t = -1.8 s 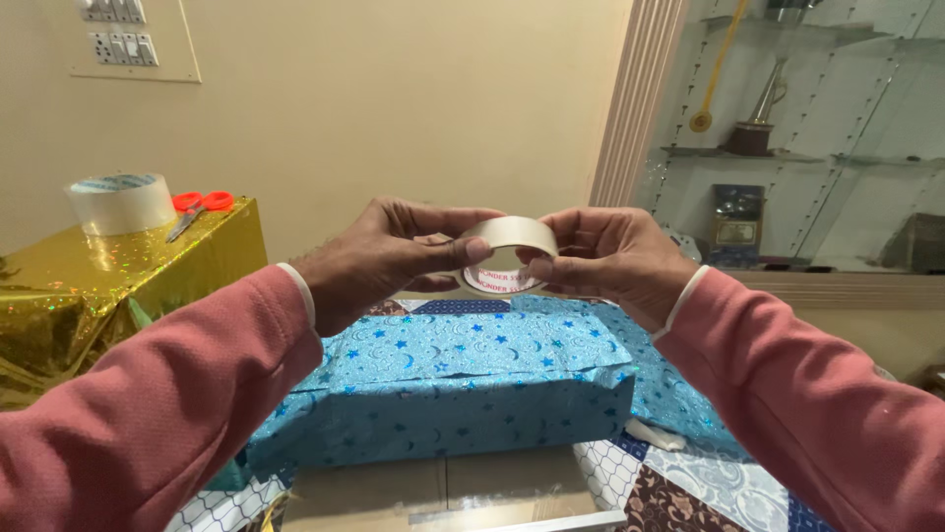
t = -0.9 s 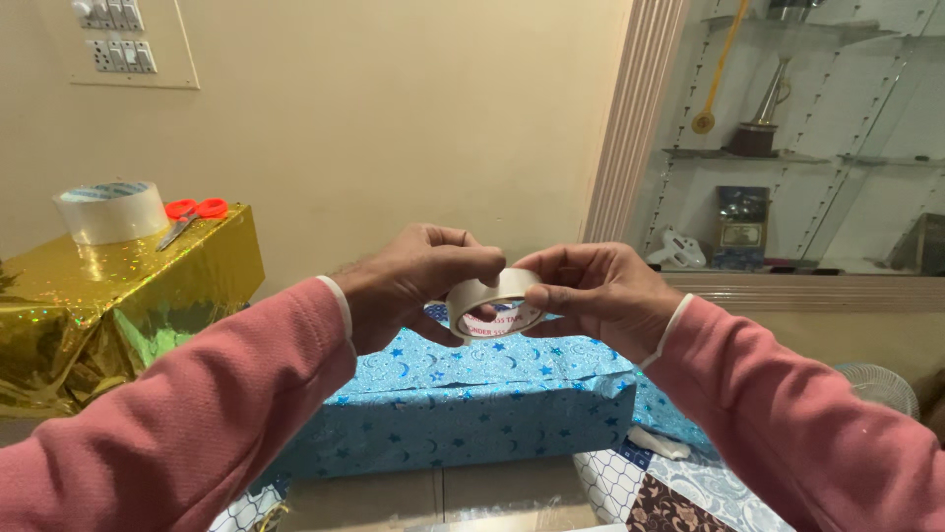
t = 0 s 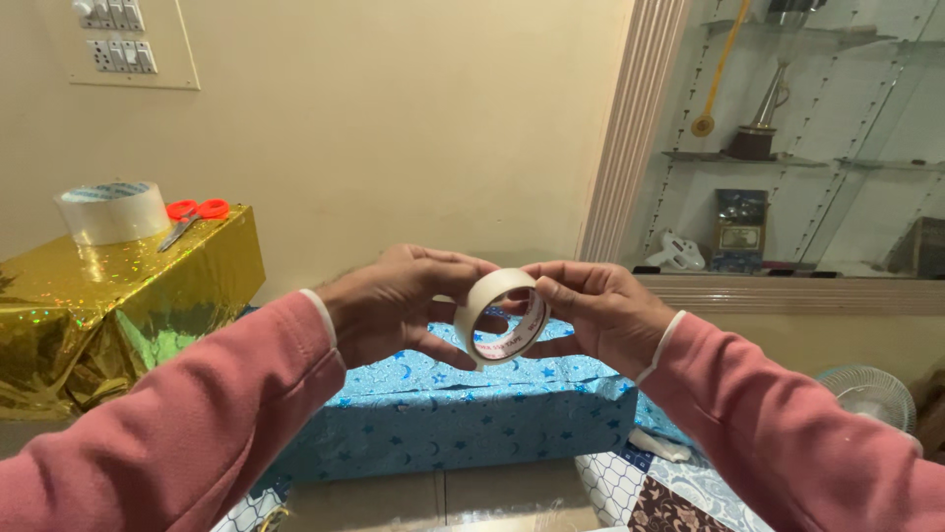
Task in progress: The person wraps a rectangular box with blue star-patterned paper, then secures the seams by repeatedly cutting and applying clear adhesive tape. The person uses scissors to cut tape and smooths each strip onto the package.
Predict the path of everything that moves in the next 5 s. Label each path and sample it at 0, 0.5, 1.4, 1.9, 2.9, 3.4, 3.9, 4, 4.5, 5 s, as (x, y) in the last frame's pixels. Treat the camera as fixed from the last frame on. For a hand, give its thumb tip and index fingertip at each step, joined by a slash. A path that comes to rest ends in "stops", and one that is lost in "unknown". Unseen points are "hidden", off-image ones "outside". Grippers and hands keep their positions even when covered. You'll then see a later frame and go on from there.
narrow clear tape roll with red-printed core: (502, 315) (489, 311) (493, 329) (503, 324) (490, 296) (491, 286) (494, 288) (493, 290) (495, 301) (488, 297)
left hand: (487, 272)/(503, 282) (461, 306)/(492, 283) (490, 328)/(509, 294) (496, 313)/(491, 279) (476, 285)/(487, 294) (479, 285)/(488, 296) (483, 294)/(490, 311) (484, 296)/(493, 314) (485, 308)/(493, 324) (481, 307)/(491, 326)
right hand: (546, 280)/(517, 281) (532, 292)/(513, 277) (516, 307)/(507, 337) (528, 290)/(529, 331) (534, 282)/(501, 273) (543, 275)/(517, 277) (533, 254)/(518, 268) (533, 256)/(516, 270) (527, 264)/(513, 281) (533, 263)/(509, 278)

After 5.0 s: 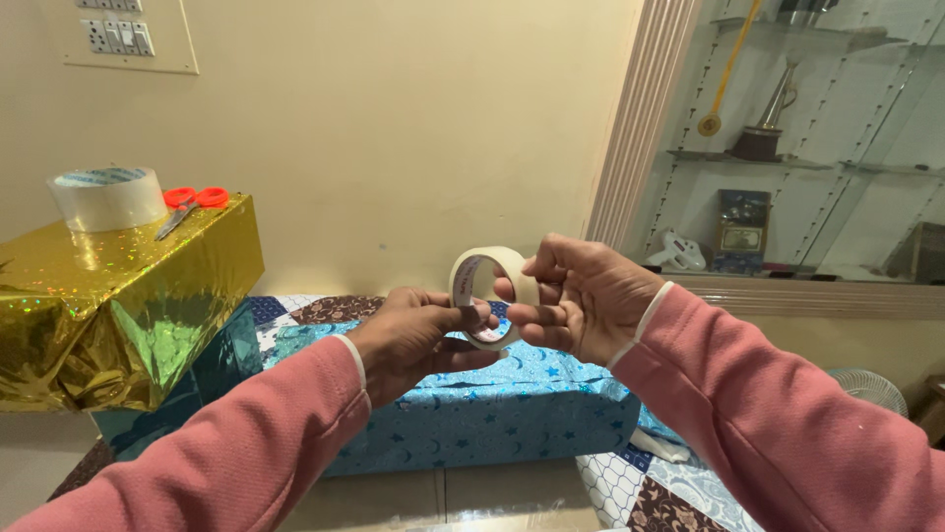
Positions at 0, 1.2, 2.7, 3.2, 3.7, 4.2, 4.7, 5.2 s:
narrow clear tape roll with red-printed core: (493, 297) (495, 292) (479, 312) (484, 312) (483, 298) stops
left hand: (486, 307)/(495, 327) (460, 223)/(494, 294) (436, 258)/(477, 309) (440, 259)/(481, 323) (438, 254)/(479, 302) (437, 257)/(478, 313) (433, 256)/(478, 309) (433, 254)/(475, 301)
right hand: (540, 263)/(515, 277) (536, 268)/(522, 284) (507, 292)/(491, 301) (511, 291)/(508, 299) (520, 275)/(499, 285) (523, 266)/(506, 289) (510, 281)/(492, 287) (505, 273)/(490, 284)

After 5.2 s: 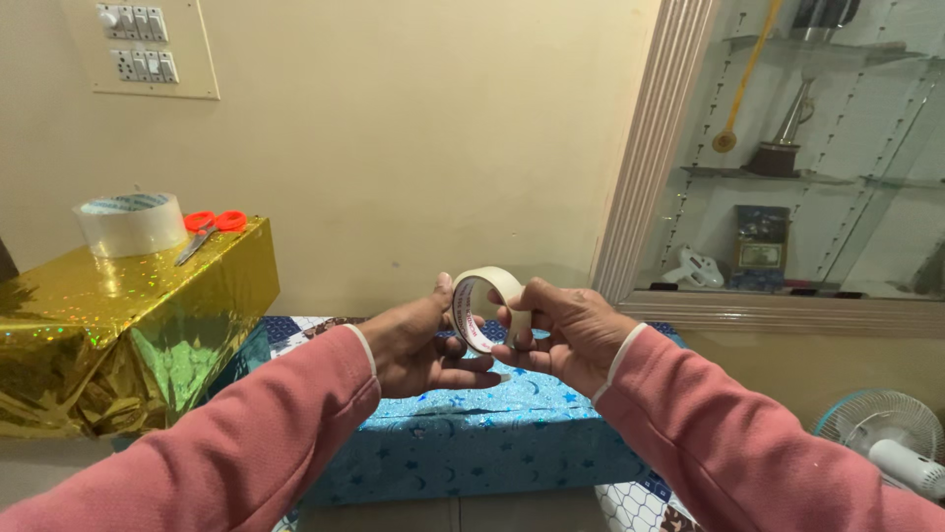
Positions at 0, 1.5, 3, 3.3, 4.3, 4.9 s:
narrow clear tape roll with red-printed core: (490, 312) (487, 305) (484, 312) (481, 316) (473, 300) (480, 290)
left hand: (442, 273)/(485, 319) (441, 271)/(487, 311) (437, 282)/(487, 313) (442, 250)/(497, 327) (488, 269)/(497, 303) (475, 250)/(487, 280)
right hand: (515, 292)/(500, 303) (517, 303)/(499, 306) (521, 292)/(495, 304) (513, 310)/(490, 307) (519, 310)/(521, 326) (536, 297)/(527, 308)

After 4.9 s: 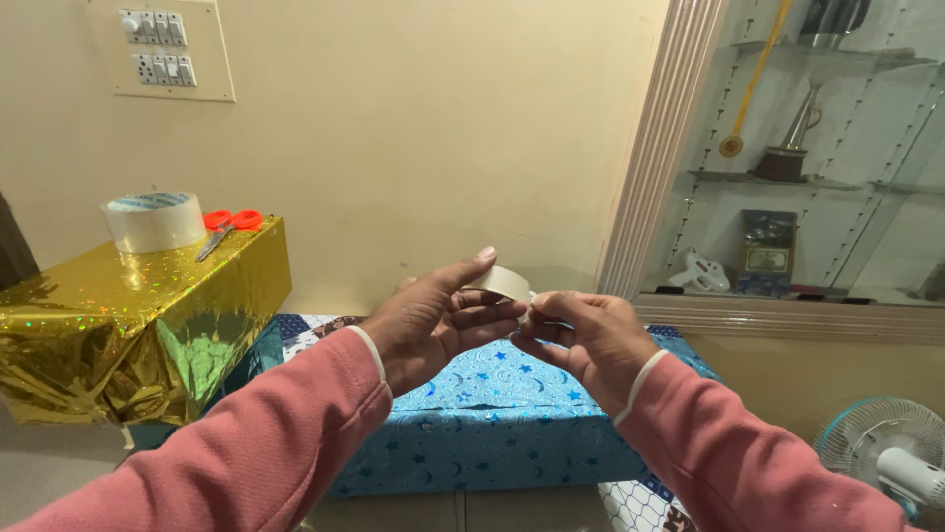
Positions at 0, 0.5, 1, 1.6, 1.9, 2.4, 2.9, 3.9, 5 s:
narrow clear tape roll with red-printed core: (490, 291) (494, 286) (496, 279) (489, 276) (496, 285) (473, 304) (460, 329) (462, 381) (465, 369)
left hand: (487, 252)/(498, 281) (503, 255)/(508, 283) (509, 245)/(514, 271) (502, 244)/(491, 266) (498, 242)/(506, 271) (453, 268)/(464, 292) (473, 345)/(468, 343) (500, 325)/(505, 317) (449, 286)/(454, 271)
right hand: (545, 298)/(537, 309) (546, 285)/(537, 284) (547, 272)/(540, 286) (549, 278)/(539, 284) (549, 281)/(537, 293) (553, 284)/(536, 301) (521, 279)/(517, 297) (502, 282)/(503, 287) (515, 287)/(514, 302)

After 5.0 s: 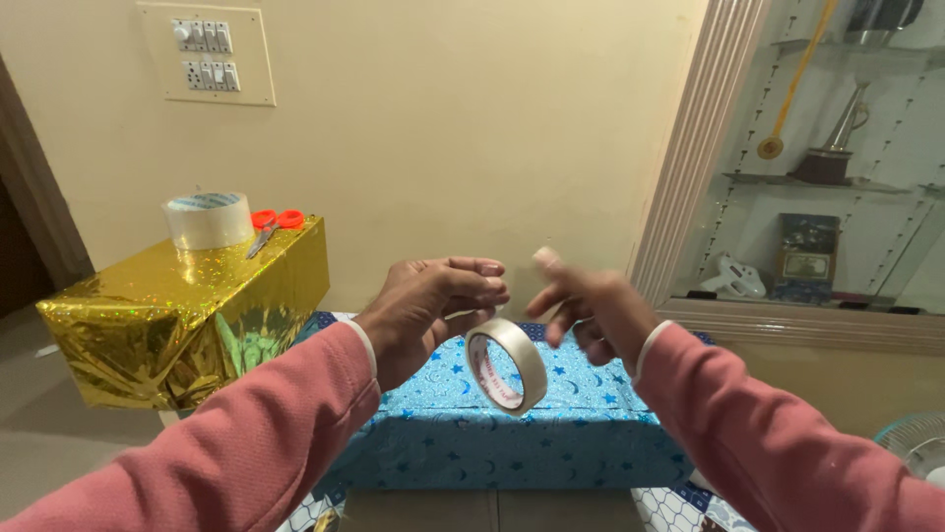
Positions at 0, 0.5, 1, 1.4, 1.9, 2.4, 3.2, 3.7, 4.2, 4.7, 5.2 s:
narrow clear tape roll with red-printed core: (505, 366) (499, 345) (482, 348) (478, 350) (509, 356) (501, 356) (403, 391) (398, 376) (440, 379) (507, 362) (535, 367)
orange-handled scissors: (272, 229) (272, 229) (272, 229) (272, 229) (272, 229) (272, 229) (272, 229) (298, 235) (471, 249) (655, 328) (688, 314)
left hand: (491, 285)/(495, 271) (456, 274)/(458, 283) (415, 278)/(420, 285) (401, 287)/(418, 298) (445, 287)/(439, 331) (452, 329)/(457, 340) (386, 335)/(397, 337) (378, 321)/(389, 327) (428, 331)/(430, 331) (516, 321)/(508, 329) (518, 337)/(507, 339)
right hand: (552, 288)/(550, 303) (506, 333)/(504, 336) (487, 332)/(489, 337) (487, 330)/(489, 333) (500, 341)/(505, 344) (515, 345)/(515, 341) (356, 271)/(314, 211) (332, 239)/(314, 229) (485, 249)/(486, 251) (631, 314)/(631, 336) (657, 330)/(670, 317)

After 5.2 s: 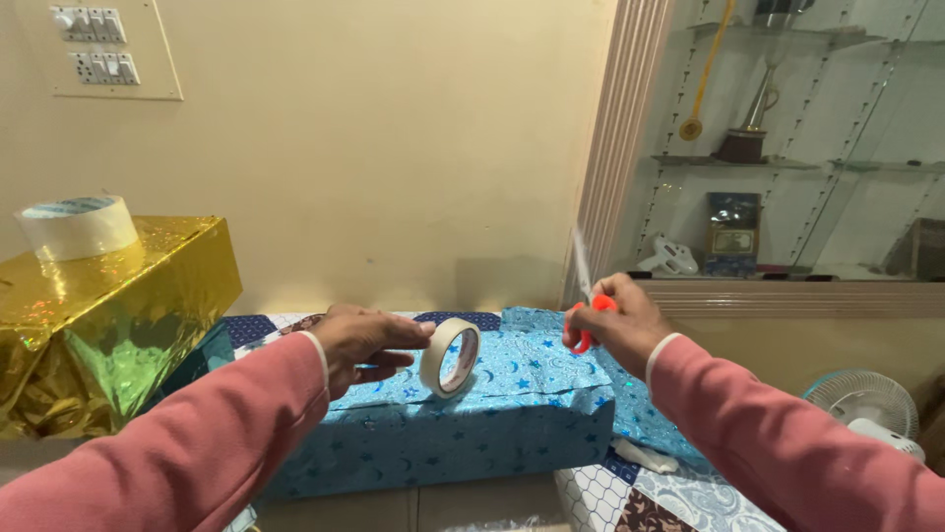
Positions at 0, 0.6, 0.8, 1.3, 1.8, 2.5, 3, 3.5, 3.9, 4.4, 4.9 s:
narrow clear tape roll with red-printed core: (450, 359) (448, 358) (446, 356) (422, 330) (420, 344) (407, 345) (403, 346) (381, 349) (387, 355) (377, 352) (386, 348)
orange-handled scissors: (588, 296) (525, 360) (485, 386) (497, 390) (452, 322) (395, 404) (369, 441) (357, 417) (346, 411) (320, 427) (343, 441)
left hand: (430, 330)/(422, 333) (422, 334)/(417, 342) (426, 326)/(420, 338) (437, 321)/(414, 312) (411, 326)/(401, 327) (390, 331)/(388, 335) (376, 333)/(383, 333) (371, 325)/(369, 332) (379, 325)/(384, 332) (358, 319)/(371, 348) (371, 324)/(367, 338)
right hand: (572, 313)/(587, 299) (505, 372)/(486, 363) (490, 392)/(472, 384) (490, 396)/(481, 381) (461, 340)/(455, 302) (429, 408)/(417, 379) (420, 402)/(395, 440) (415, 372)/(383, 411) (414, 377)/(370, 406) (389, 389)/(349, 423) (416, 405)/(371, 440)

